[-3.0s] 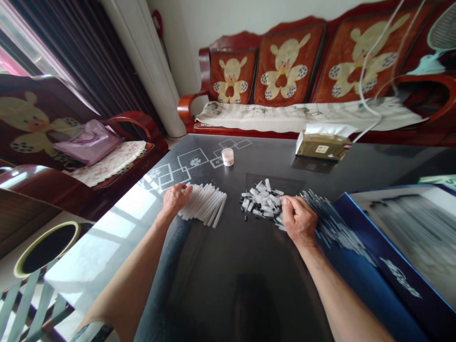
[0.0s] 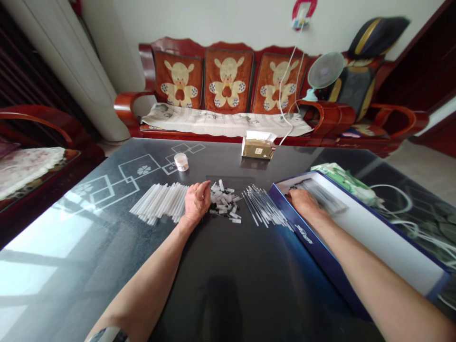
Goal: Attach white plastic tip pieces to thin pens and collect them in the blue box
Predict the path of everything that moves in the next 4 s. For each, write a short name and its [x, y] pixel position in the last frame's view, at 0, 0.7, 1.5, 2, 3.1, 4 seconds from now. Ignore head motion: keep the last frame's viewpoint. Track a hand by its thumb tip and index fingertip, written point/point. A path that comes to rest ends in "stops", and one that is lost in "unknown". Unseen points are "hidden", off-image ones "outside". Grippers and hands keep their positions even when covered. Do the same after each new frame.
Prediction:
translucent white pen barrel: hidden [223, 192] [206, 197] [205, 197] [206, 197] [196, 195]
left hand: [207, 188]/[210, 183] [220, 196]/[224, 190] [224, 196]/[223, 194] [224, 196]/[223, 194] [223, 196]/[222, 195] [222, 194]/[219, 192]

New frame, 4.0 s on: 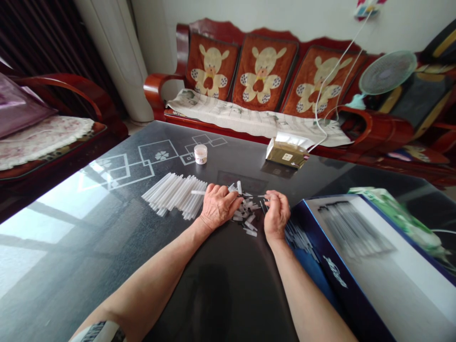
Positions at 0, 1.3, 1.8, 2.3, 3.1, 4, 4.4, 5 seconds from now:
translucent white pen barrel: [212, 194] [222, 195] [223, 181] [235, 196] [239, 199] [223, 191] [182, 177] hidden
left hand: [241, 199]/[237, 195] [241, 202]/[248, 188] [225, 180]/[230, 180] [245, 201]/[244, 196] [251, 203]/[246, 210] [230, 188]/[230, 185] [190, 174]/[189, 179] [223, 193]/[224, 191]
right hand: [273, 196]/[269, 193] [244, 199]/[243, 195] [236, 204]/[239, 201] [257, 194]/[254, 192] [262, 194]/[256, 195] [248, 204]/[247, 198] stops

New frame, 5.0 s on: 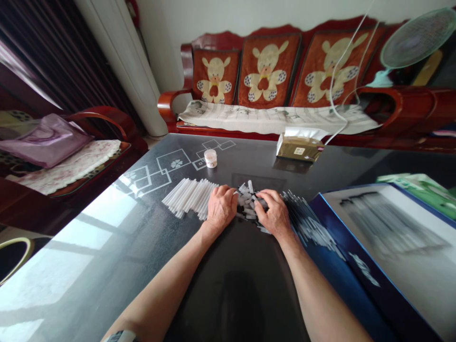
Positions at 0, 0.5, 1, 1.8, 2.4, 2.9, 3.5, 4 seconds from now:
translucent white pen barrel: hidden hidden hidden [357, 202] [267, 214] [243, 204] [233, 205] [232, 205]
left hand: [234, 193]/[235, 191] [244, 199]/[244, 195] [240, 196]/[242, 196] [239, 195]/[241, 196] [254, 213]/[256, 200] [254, 210]/[261, 201] [256, 209]/[255, 207] [255, 209]/[254, 207]
right hand: [257, 202]/[256, 196] [254, 203]/[251, 197] [288, 188]/[280, 183] [347, 208]/[348, 214] [273, 195]/[280, 185] [270, 206]/[269, 204] [263, 210]/[261, 206] [263, 210]/[260, 207]

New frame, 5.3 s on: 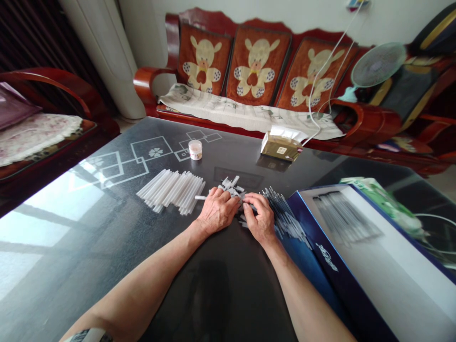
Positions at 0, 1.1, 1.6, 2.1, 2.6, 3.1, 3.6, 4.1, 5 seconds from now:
translucent white pen barrel: [217, 199] [216, 199] [217, 199] [214, 198] [209, 196] [214, 188] [223, 186] [241, 196] [240, 201]
thin pen ink refill: hidden hidden hidden hidden [239, 202] [273, 206] hidden hidden hidden
left hand: [239, 205]/[238, 202] [239, 205]/[237, 201] [239, 206]/[239, 201] [236, 203]/[241, 197] [238, 203]/[236, 201] [232, 200]/[242, 197] [229, 196]/[233, 198] [228, 193]/[224, 194] [245, 204]/[240, 207]
right hand: [247, 204]/[244, 202] [248, 205]/[245, 203] [246, 206]/[243, 203] [252, 201]/[250, 202] [243, 207]/[239, 196] [276, 209]/[273, 206] [267, 210]/[267, 210] [261, 192]/[259, 191] [252, 196]/[252, 199]

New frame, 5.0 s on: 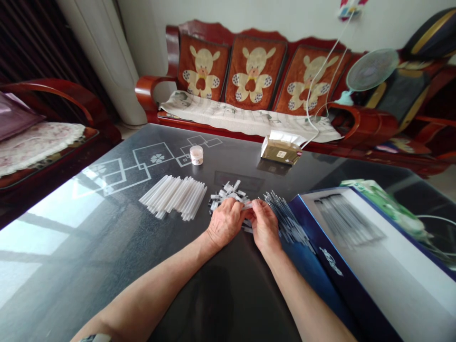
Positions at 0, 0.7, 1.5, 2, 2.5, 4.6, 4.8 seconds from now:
translucent white pen barrel: [242, 206] [233, 207] [228, 204] [174, 178] [148, 186] hidden hidden
translucent white pen barrel: hidden hidden hidden hidden hidden [325, 206] [337, 200]
left hand: [247, 209]/[242, 212] [243, 208]/[242, 210] [239, 206]/[237, 205] [182, 173]/[181, 174] [156, 177]/[154, 180] [239, 211]/[239, 211] [240, 212]/[240, 211]
right hand: [254, 201]/[254, 203] [266, 198]/[263, 193] [248, 209]/[244, 206] [248, 208]/[244, 206] [248, 208]/[244, 207] [318, 207]/[322, 214] [332, 191]/[331, 195]

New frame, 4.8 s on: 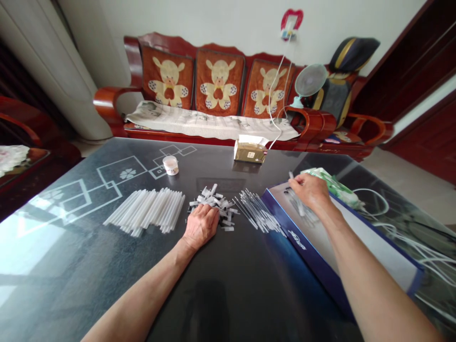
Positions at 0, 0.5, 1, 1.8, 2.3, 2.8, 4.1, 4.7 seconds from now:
translucent white pen barrel: [296, 188] [226, 203] [200, 211] stops
left hand: [218, 213]/[218, 213] [220, 220]/[227, 204] [219, 213]/[220, 206] [219, 213]/[217, 211] [221, 214]/[219, 212] [220, 213]/[218, 212] stops
right hand: [291, 181]/[292, 185] [232, 201]/[234, 193] [228, 211]/[224, 210] [227, 210]/[225, 210] [227, 210]/[225, 213] [227, 212]/[222, 207] [227, 211]/[222, 209] [227, 211]/[224, 202]

